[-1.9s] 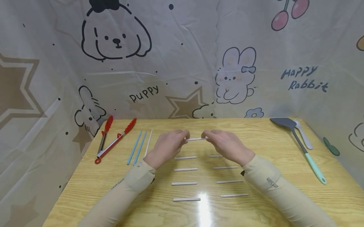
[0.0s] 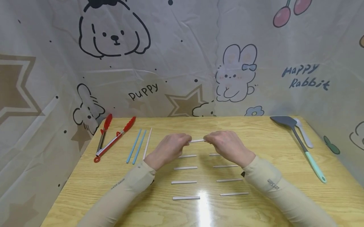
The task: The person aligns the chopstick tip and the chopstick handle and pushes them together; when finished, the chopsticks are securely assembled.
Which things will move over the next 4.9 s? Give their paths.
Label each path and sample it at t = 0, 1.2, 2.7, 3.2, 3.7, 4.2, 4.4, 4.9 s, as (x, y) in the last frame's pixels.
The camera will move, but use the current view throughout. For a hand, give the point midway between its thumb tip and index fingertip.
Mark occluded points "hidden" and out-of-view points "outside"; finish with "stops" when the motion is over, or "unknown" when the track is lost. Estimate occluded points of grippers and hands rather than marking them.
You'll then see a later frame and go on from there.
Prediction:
white chopstick handle: (191, 141) (191, 144) (160, 150) (157, 151) stops
white chopstick tip: (203, 140) (200, 142) (165, 131) (162, 132) (159, 134) stops
left hand: (188, 142) (192, 143) (162, 139) (160, 139) (158, 140) (162, 135) (171, 134) (186, 150)
right hand: (205, 140) (201, 139) (219, 152) (221, 154) (222, 154) (224, 150) (223, 148) (223, 147)

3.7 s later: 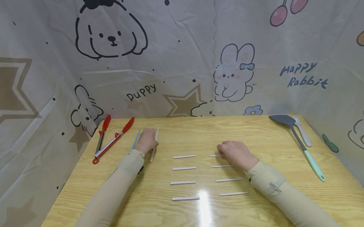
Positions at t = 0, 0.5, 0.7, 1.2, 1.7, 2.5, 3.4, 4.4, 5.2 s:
white chopstick handle: (184, 156) (184, 156) (184, 156) (184, 156) (185, 157) (187, 146) (189, 146) stops
white chopstick tip: (218, 155) (219, 151) (218, 148) (219, 148) (217, 144) (210, 144) (206, 145) stops
left hand: (156, 140) (160, 135) (169, 135) (185, 150) (184, 155) (187, 146) stops
right hand: (221, 154) (223, 150) (222, 148) (222, 147) (220, 145) (211, 145) (209, 147) (209, 144) (209, 143)

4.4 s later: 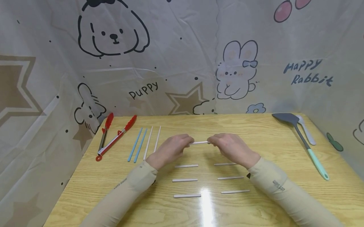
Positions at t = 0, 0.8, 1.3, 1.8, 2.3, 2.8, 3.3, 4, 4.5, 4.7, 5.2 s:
white chopstick handle: (193, 143) (193, 143) (194, 148) (188, 144) (167, 151) (163, 153) (164, 152) stops
white chopstick tip: (206, 142) (206, 142) (202, 145) (195, 138) (179, 130) (171, 132) (168, 133) stops
white chopstick tip: (226, 164) (226, 164) (226, 164) (226, 164) (226, 164) (226, 164) (222, 164) (223, 164) (223, 156) (222, 154) (222, 148)
left hand: (189, 143) (189, 144) (195, 148) (188, 145) (174, 139) (168, 140) (167, 140) (166, 139) (169, 138) (177, 140) (189, 163)
right hand: (211, 142) (211, 141) (207, 144) (203, 139) (212, 148) (218, 158) (222, 163) (223, 163) (222, 155) (220, 153) (220, 149)

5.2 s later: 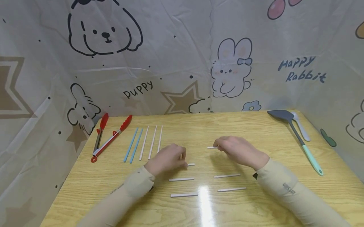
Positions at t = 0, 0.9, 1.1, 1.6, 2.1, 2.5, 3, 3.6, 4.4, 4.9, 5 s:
white chopstick handle: (185, 165) (186, 161) (187, 155) (190, 145) (191, 142) stops
white chopstick tip: (216, 147) (215, 146) (214, 146) (213, 144) (209, 141) (207, 142) (207, 143) (207, 142) (205, 142) stops
left hand: (185, 162) (183, 159) (184, 153) (190, 145) (192, 143) (192, 143) (192, 144) (192, 144) (191, 143) stops
right hand: (216, 147) (216, 146) (215, 145) (213, 144) (210, 142) (209, 142) (209, 143) (210, 142) (208, 141) stops

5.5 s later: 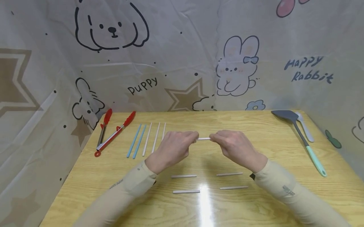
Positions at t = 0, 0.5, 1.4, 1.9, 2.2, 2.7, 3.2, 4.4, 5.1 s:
white chopstick handle: (198, 139) (198, 143) (178, 145) (171, 148) stops
white chopstick tip: (209, 139) (204, 141) (191, 124) (178, 126) (175, 127) (172, 128) stops
white chopstick handle: (184, 176) (184, 176) (184, 176) (184, 176) (184, 176) (184, 176) (184, 176) (187, 177) (190, 169)
white chopstick tip: (230, 174) (230, 174) (230, 174) (230, 174) (226, 175) (226, 173) (226, 173) (223, 160) (223, 154)
left hand: (191, 140) (198, 142) (186, 134) (176, 134) (173, 135) (171, 133) (170, 133) (187, 178) (188, 168)
right hand: (210, 138) (209, 139) (208, 146) (220, 168) (223, 171) (223, 170) (223, 170) (220, 158) (220, 153)

